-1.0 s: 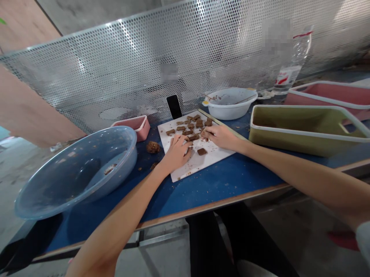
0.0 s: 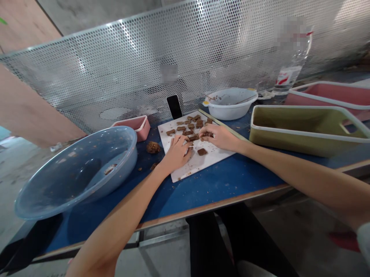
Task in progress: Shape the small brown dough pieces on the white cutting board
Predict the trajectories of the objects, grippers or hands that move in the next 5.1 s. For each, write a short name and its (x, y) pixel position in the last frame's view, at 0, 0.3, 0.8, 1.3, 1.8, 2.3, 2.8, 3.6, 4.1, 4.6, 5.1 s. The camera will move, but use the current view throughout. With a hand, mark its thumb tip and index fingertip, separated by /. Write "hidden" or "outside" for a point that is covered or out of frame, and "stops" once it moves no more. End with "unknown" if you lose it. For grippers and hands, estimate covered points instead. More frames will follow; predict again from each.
small brown dough piece: (207, 135) (207, 135) (207, 137) (206, 138) (203, 140) (200, 145) (199, 142) (198, 142) (199, 142) (199, 143) (204, 137)
left hand: (191, 149)/(193, 147) (191, 149)/(194, 147) (190, 149)/(193, 146) (190, 149)/(194, 147) (191, 144)/(195, 144) (200, 144)/(199, 150) (198, 144)/(198, 146) (197, 143)/(197, 148) (196, 142)/(195, 151) (197, 143)/(198, 151) (191, 140)/(194, 137)
right hand: (201, 137)/(200, 138) (203, 132)/(202, 137) (201, 141)/(199, 139) (201, 141)/(199, 142) (201, 144)/(196, 144) (199, 150)/(197, 148) (200, 145)/(195, 145) (199, 144)/(196, 145) (201, 144)/(195, 144) (200, 145)/(195, 144) (199, 140)/(201, 142)

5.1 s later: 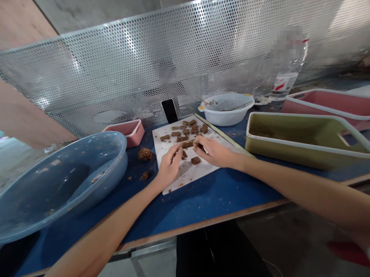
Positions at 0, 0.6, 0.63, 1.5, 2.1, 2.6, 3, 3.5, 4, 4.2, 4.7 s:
left hand: (184, 149)/(187, 145) (179, 150)/(184, 145) (179, 150)/(184, 145) (180, 151)/(184, 147) (181, 151)/(184, 148) (180, 152)/(185, 149) (180, 152)/(185, 149) (181, 152)/(185, 150) (181, 153)/(186, 150) (181, 153)/(185, 150) (188, 154)/(190, 155)
right hand: (192, 149)/(195, 151) (192, 154)/(193, 155) (192, 153)/(194, 155) (192, 155)/(191, 155) (192, 155)/(188, 154) (193, 152)/(192, 155) (192, 152)/(195, 157) (192, 153)/(193, 154) (191, 156)/(188, 155) (192, 155)/(186, 154) (192, 156)/(190, 154)

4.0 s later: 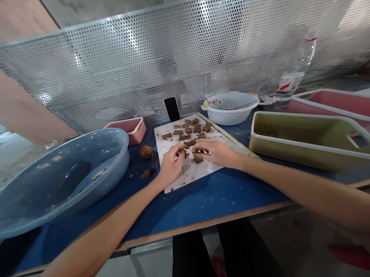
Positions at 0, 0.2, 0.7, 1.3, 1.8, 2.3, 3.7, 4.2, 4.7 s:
small brown dough piece: (199, 151) (198, 152) (198, 149) (196, 150) (194, 152) (194, 153) (195, 156) stops
left hand: (184, 151)/(188, 149) (184, 151)/(188, 149) (191, 152)/(193, 154) (195, 152)/(196, 153) (196, 153)/(196, 153) (195, 154)/(195, 155) (195, 159)/(195, 161) (193, 157)/(195, 161) (195, 159)/(193, 163)
right hand: (194, 154)/(191, 154) (195, 153)/(189, 153) (195, 155)/(193, 152) (195, 152)/(189, 151) (194, 156)/(190, 150) (194, 156)/(189, 151) (194, 163)/(190, 156) stops

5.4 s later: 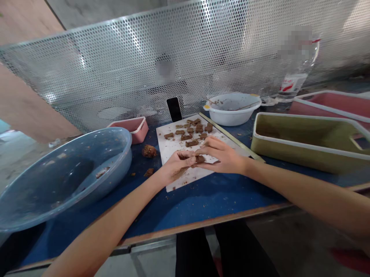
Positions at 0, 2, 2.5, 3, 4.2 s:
small brown dough piece: (186, 157) (205, 168) (204, 166) (197, 158) (199, 158)
left hand: (198, 159)/(195, 163) (211, 174)/(209, 172) (211, 171)/(207, 170) (203, 161)/(199, 162) (204, 161)/(201, 162)
right hand: (196, 164)/(192, 156) (278, 124)/(280, 124) (252, 123)/(247, 120) (199, 162)/(195, 155) (241, 117)/(230, 112)

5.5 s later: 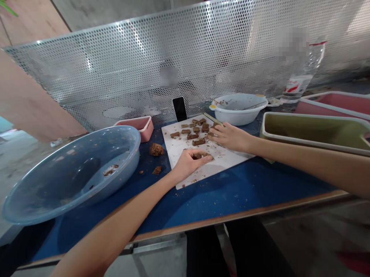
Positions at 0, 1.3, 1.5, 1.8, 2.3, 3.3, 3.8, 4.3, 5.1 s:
small brown dough piece: (204, 155) (204, 154) (204, 154) (215, 167) (206, 156) (205, 154) (206, 158) stops
left hand: (216, 158)/(210, 160) (215, 156)/(210, 160) (215, 157)/(211, 161) (222, 172)/(217, 171) (215, 157)/(211, 162) (212, 156)/(207, 160) (218, 163)/(211, 165) stops
right hand: (218, 140)/(206, 137) (220, 139)/(208, 137) (215, 133)/(211, 129) (210, 132)/(210, 130) (211, 162)/(203, 150) (210, 161)/(204, 155) (282, 116)/(283, 117) (261, 112)/(260, 114) (202, 148)/(192, 140)

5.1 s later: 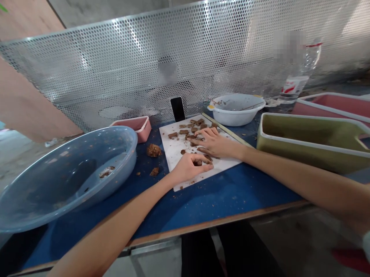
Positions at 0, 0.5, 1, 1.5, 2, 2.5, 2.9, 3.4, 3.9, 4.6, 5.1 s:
right hand: (200, 148)/(190, 141) (201, 149)/(192, 142) (200, 148)/(191, 142) (202, 147)/(196, 144) (202, 147)/(198, 145) (202, 149)/(197, 146) (202, 150)/(197, 147) (200, 146)/(196, 144) stops

